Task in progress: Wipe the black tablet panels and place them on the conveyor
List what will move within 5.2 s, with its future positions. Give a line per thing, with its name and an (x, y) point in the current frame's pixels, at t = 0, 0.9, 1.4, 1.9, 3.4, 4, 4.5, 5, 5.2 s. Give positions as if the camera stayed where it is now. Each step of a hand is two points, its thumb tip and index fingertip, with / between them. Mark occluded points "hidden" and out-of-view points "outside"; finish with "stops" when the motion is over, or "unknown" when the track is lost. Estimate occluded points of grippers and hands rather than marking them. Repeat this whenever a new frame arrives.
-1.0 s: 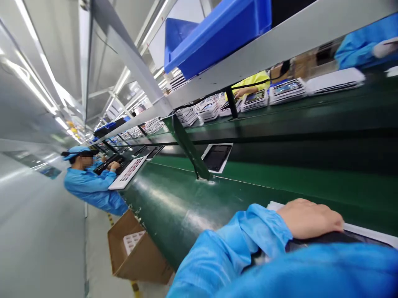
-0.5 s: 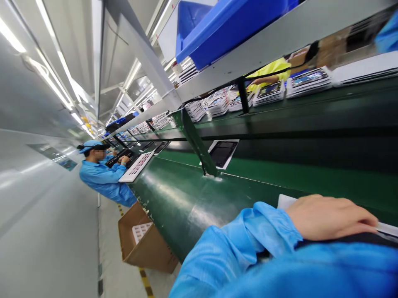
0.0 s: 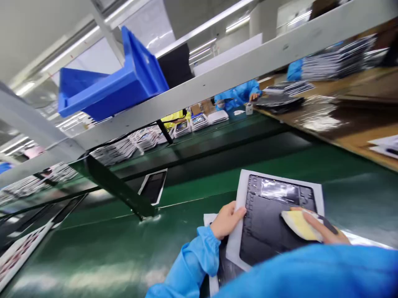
black tablet panel on white sheet: (275, 219) (270, 145) (276, 152) (269, 157) stops
yellow and white wiping sponge: (302, 224) (272, 227) (281, 234) (292, 242) hidden (288, 276) (261, 228) (257, 231) (257, 231)
small black film piece: hidden (305, 217) (305, 217) (308, 223) (286, 233) (252, 243) (236, 230) stops
left hand: (244, 209)/(247, 208) (272, 144)/(268, 146) (298, 147)/(289, 143) (314, 210)/(315, 197) (303, 276)/(308, 246) (235, 234)/(240, 233) (223, 222)/(225, 224) stops
right hand: (301, 210)/(292, 207) (275, 217)/(263, 216) unknown

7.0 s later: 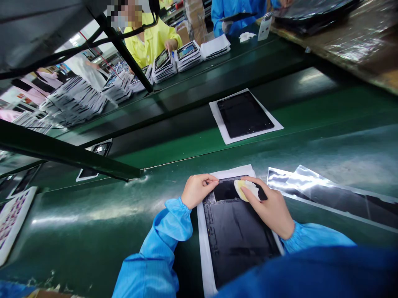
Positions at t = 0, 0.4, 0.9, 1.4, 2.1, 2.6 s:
yellow and white wiping sponge: (249, 190) (247, 191) (247, 191) (248, 190) (246, 189) (220, 190)
left hand: (216, 183)/(218, 183) (217, 186)/(218, 182) (216, 186)/(218, 183) (214, 186)/(210, 178) (210, 205)/(215, 199) (210, 205)/(217, 200)
right hand: (243, 187)/(241, 180) (243, 188)/(240, 181) (243, 188)/(241, 181) (243, 188)/(240, 181) (243, 187)/(240, 180) (221, 189)/(215, 184)

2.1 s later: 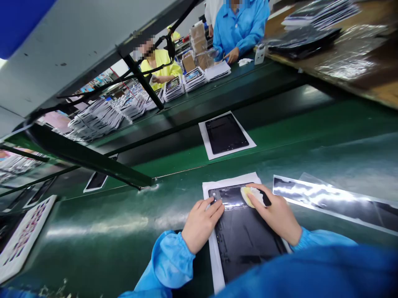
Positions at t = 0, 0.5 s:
yellow and white wiping sponge: (253, 196) (228, 197)
right hand: (250, 193)/(247, 188) (229, 195)/(222, 191)

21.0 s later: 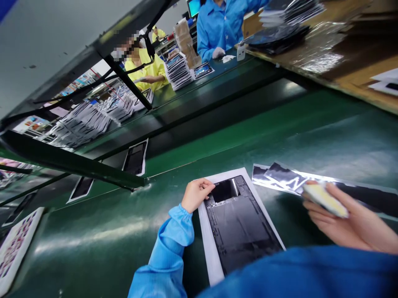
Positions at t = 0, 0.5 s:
yellow and white wiping sponge: (325, 199) (252, 183)
right hand: (310, 182)/(301, 186) (249, 174)/(246, 174)

